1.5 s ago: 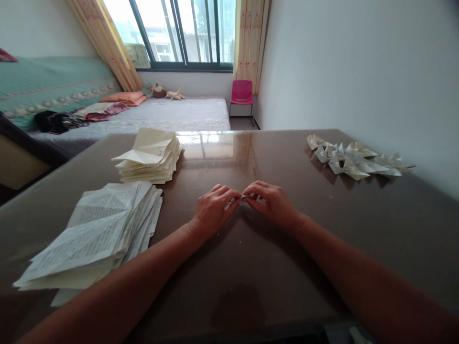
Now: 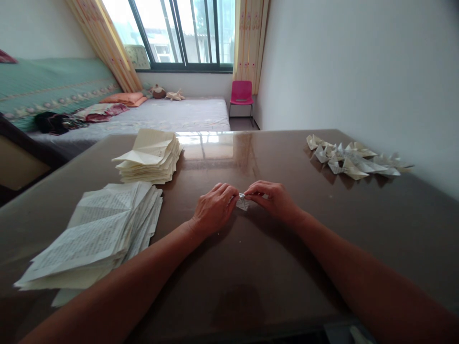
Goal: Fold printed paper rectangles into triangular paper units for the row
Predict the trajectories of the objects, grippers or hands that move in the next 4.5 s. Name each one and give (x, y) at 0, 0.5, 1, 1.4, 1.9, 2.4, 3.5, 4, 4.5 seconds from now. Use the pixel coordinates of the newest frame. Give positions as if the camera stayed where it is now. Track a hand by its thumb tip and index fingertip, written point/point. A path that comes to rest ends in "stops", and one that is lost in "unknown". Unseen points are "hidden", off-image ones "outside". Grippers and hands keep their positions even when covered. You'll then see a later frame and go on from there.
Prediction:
folded printed paper boat: (242, 202) (241, 185) (239, 192) (241, 193) (243, 192) (246, 193) (240, 202) (239, 202) (247, 199)
left hand: (237, 198)/(237, 199) (229, 184)/(227, 185) (228, 186)/(225, 189) (225, 194)/(233, 194) (230, 196)/(228, 199) (235, 197)/(231, 199) (234, 209)/(239, 196) (236, 207)/(242, 194) (236, 208)/(237, 206)
right hand: (247, 197)/(246, 198) (255, 183)/(255, 183) (254, 188)/(255, 189) (254, 190)/(255, 190) (257, 188)/(258, 189) (248, 199)/(248, 186) (250, 207)/(248, 205) (247, 201)/(246, 202) (257, 204)/(252, 196)

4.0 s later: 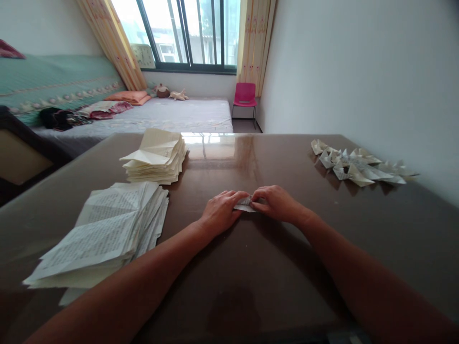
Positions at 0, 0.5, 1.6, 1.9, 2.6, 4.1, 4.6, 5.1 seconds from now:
folded printed paper boat: (245, 204) (254, 202) (248, 204) (248, 204) (250, 194) (249, 197) (249, 199) (252, 205)
left hand: (242, 210)/(248, 196) (242, 210)/(243, 209) (244, 209)/(240, 209) (245, 208)/(241, 208) (245, 200)/(240, 203) (249, 204)/(247, 206) (249, 206)/(248, 211) (242, 212)/(247, 198)
right hand: (253, 204)/(252, 205) (264, 208)/(259, 199) (256, 201)/(254, 201) (258, 203)/(256, 200) (258, 197)/(258, 191) (255, 200)/(253, 198) (254, 200)/(250, 200) (264, 198)/(259, 192)

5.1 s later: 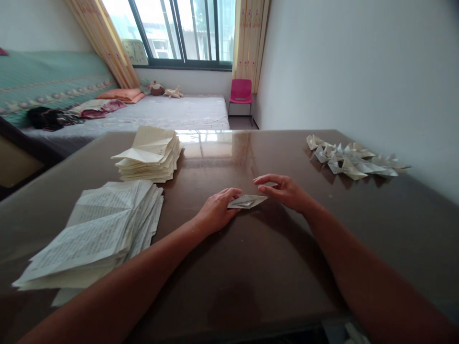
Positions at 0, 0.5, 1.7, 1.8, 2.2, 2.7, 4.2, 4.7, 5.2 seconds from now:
folded printed paper boat: (247, 202) (241, 200) (232, 215) (231, 214) (232, 207) (233, 200) (442, 179) (438, 175) (431, 168)
right hand: (258, 194)/(254, 188) (248, 204)/(247, 202) (265, 199)/(257, 191) (263, 204)/(255, 195) (265, 199)/(257, 197) (263, 201)/(258, 199) (421, 190)/(421, 188) unknown

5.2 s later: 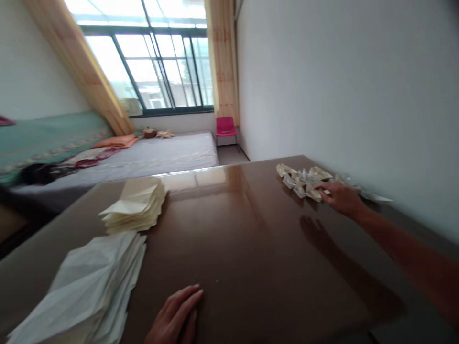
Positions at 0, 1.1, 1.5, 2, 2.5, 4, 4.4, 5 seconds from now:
white printed paper sheet: (77, 282) (90, 283) (66, 300) (196, 233) (213, 227) (216, 226) stops
left hand: (194, 318)/(202, 295) (99, 284)/(96, 278) (91, 296)/(96, 290) (216, 247)/(222, 242) (211, 259)/(217, 234) (207, 236)/(211, 229) (218, 245)/(224, 240) (218, 247)/(223, 242)
right hand: (320, 195)/(315, 191) (260, 253)/(253, 250) (260, 252)/(253, 250) (238, 239)/(225, 223) (233, 230)/(228, 231) (233, 226)/(227, 224) (233, 226)/(227, 224) (221, 236)/(216, 240)

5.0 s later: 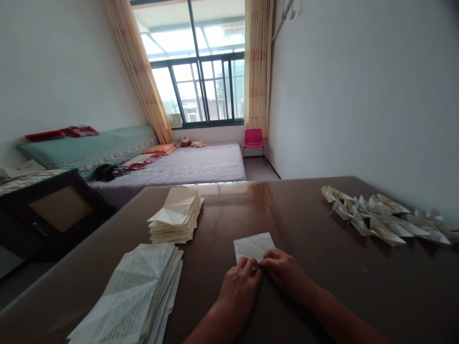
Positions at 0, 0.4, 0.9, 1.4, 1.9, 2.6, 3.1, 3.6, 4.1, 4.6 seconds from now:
white printed paper sheet: (255, 248) (254, 251) (254, 252) (255, 251) (255, 251) (256, 250) (257, 249) (262, 248) (267, 262) (263, 253)
left hand: (260, 280)/(265, 274) (250, 279)/(253, 279) (241, 276)/(243, 277) (243, 274)/(247, 272) (243, 276)/(246, 275) (247, 271)/(252, 265) (246, 267)/(250, 264) (252, 261)/(255, 255) (255, 269)/(262, 267) (252, 260)/(250, 242)
right hand: (264, 267)/(257, 270) (268, 266)/(263, 271) (271, 266)/(267, 265) (270, 268)/(265, 262) (271, 267)/(266, 260) (276, 262)/(274, 260) (273, 270)/(267, 253) (278, 261)/(275, 259) (280, 271)/(273, 267) (273, 254)/(276, 252)

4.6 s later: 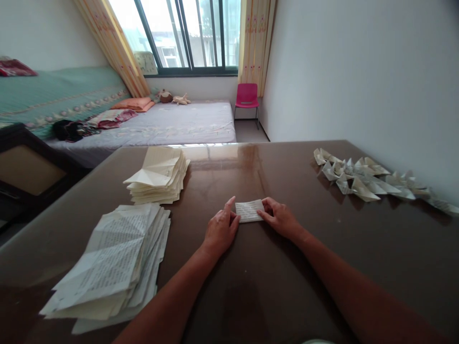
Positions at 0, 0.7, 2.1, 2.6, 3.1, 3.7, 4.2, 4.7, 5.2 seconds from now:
left hand: (238, 217)/(237, 201) (242, 217)/(243, 216) (242, 230)/(245, 225) (238, 224)/(239, 221) (242, 221)/(242, 203) (252, 230)/(253, 223) (248, 229)/(255, 226) (246, 229)/(252, 228) (249, 230)/(256, 221)
right hand: (259, 211)/(261, 210) (259, 211)/(260, 202) (268, 229)/(261, 224) (268, 225)/(264, 223) (263, 221)/(262, 219) (266, 216)/(261, 217) (267, 223)/(264, 222) (263, 213)/(268, 215) (262, 213)/(268, 216)

